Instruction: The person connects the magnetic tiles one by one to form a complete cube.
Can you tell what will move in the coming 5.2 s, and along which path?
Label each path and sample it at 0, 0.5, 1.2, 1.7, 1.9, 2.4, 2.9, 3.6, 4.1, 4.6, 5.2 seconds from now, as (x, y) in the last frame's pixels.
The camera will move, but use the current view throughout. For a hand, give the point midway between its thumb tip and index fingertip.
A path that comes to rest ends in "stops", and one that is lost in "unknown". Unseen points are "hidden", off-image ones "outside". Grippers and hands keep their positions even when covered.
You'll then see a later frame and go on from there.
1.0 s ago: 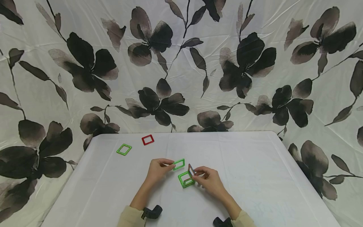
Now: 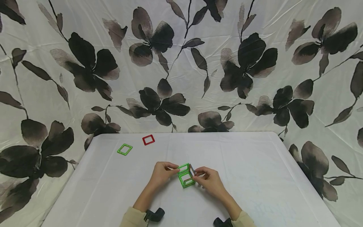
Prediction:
left hand: (174, 168) (174, 169) (175, 168) (175, 167) (175, 166) (174, 163) (177, 177) (179, 180) (179, 179) (179, 179) (142, 158)

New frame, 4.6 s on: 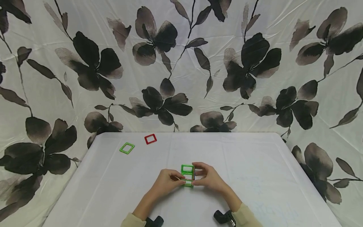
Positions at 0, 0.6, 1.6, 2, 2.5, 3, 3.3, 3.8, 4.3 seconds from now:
green square magnetic tile: (127, 148) (127, 148) (127, 148) (127, 147) (126, 148) (131, 152) (133, 152) (134, 154) (135, 155)
left hand: (180, 179) (144, 157) (117, 148) (118, 150) (117, 147) (126, 150) (128, 150) (130, 151) (133, 153)

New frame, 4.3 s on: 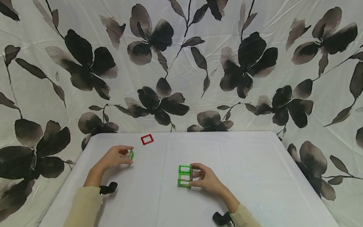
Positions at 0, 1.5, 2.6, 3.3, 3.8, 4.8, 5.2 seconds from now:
green square magnetic tile: (131, 156) (162, 173) (175, 174) stops
left hand: (129, 154) (159, 169) (173, 171) (175, 171) (175, 172) (175, 172) (173, 170)

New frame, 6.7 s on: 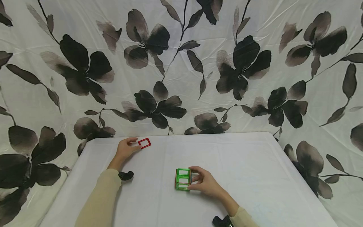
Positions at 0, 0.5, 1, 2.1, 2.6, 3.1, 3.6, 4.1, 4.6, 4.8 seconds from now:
red square magnetic tile: (145, 143) (144, 143) (144, 142) (154, 154) (170, 170) (180, 174) stops
left hand: (135, 142) (136, 143) (136, 144) (146, 154) (162, 169) (171, 173) (174, 173) stops

